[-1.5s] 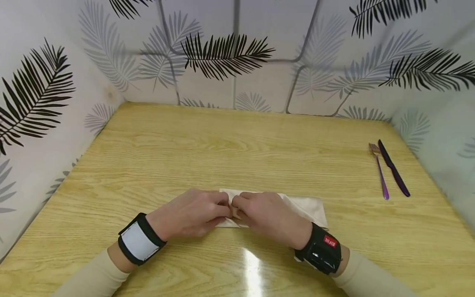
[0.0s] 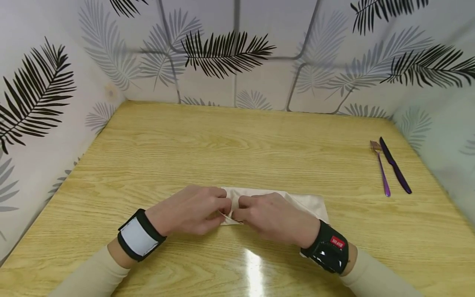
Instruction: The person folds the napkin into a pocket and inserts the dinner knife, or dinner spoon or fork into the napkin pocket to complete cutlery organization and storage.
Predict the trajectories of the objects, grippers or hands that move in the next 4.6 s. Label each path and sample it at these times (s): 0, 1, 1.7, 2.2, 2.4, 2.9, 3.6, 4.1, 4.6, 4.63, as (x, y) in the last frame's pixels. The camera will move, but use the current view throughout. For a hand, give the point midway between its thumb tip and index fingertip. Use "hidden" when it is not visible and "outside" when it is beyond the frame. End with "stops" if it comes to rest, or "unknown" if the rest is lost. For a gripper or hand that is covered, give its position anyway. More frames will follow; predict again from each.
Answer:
left hand: (225, 211) (222, 210) (224, 211) (232, 213) (234, 211) (232, 205) (235, 210) (244, 219) (235, 224) (235, 224)
right hand: (243, 216) (243, 219) (243, 219) (244, 218) (246, 218) (249, 219) (251, 218) (290, 209) (292, 216) (293, 217)

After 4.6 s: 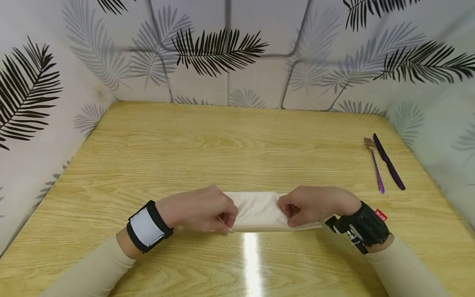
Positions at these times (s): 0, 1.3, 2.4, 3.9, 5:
left hand: (230, 225) (219, 223) (212, 202) (236, 228) (241, 212)
right hand: (288, 216) (296, 226) (229, 223) (284, 225) (289, 229)

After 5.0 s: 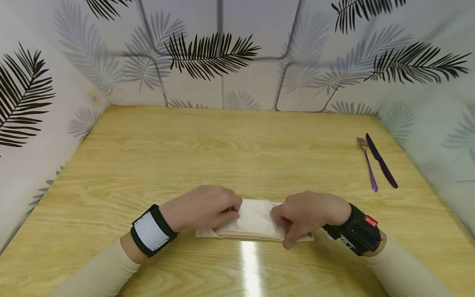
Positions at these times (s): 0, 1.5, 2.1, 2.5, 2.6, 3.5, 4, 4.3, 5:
right hand: (284, 229) (259, 217) (247, 200) (247, 178) (249, 171) (250, 216) (253, 216) (265, 216) (259, 209)

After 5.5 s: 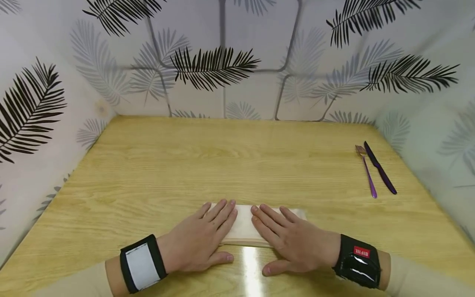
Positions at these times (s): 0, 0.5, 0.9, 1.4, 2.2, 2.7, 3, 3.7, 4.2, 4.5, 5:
cream cloth napkin: (253, 225) (254, 225) (254, 224) (254, 225) (252, 225) (254, 221) (256, 227) (225, 230) (249, 210) (256, 190) (253, 211)
left hand: (237, 227) (232, 226) (223, 208) (214, 207) (213, 228) (214, 220) (212, 217) (238, 165) unknown
right hand: (257, 236) (269, 235) (272, 217) (273, 236) (286, 238) (292, 223) (293, 211) (252, 227) (258, 160) (283, 154) (286, 199)

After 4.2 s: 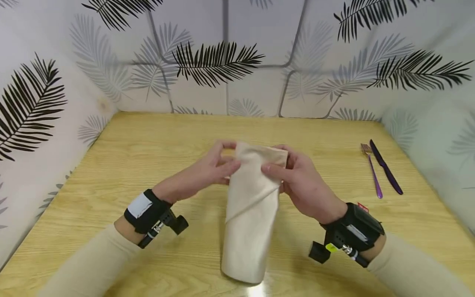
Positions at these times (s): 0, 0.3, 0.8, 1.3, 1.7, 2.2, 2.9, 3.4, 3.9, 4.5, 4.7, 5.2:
cream cloth napkin: (252, 210) (259, 191) (256, 210) (256, 213) stops
right hand: (262, 159) (287, 154) (290, 198) (288, 199) (260, 220) (265, 221) (264, 224) (271, 202) (266, 215) (268, 199) (275, 195) (277, 212)

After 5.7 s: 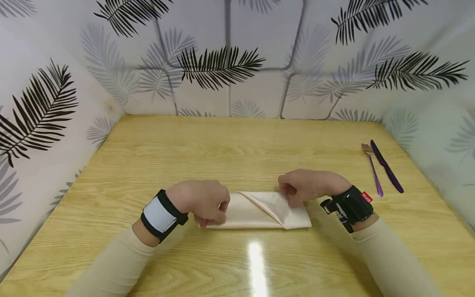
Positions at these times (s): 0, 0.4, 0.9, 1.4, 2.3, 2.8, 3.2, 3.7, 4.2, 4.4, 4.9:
cream cloth napkin: (255, 210) (251, 193) (248, 201) (248, 202) (247, 202) (247, 206) stops
left hand: (221, 210) (227, 182) (246, 180) (257, 191) (260, 200) (264, 190) (263, 188) (260, 187) (247, 144) (244, 143) (233, 167)
right hand: (286, 195) (281, 204) (247, 228) (253, 215) (256, 244) (256, 247) (255, 247) (245, 168) (328, 138) (360, 153) (364, 163)

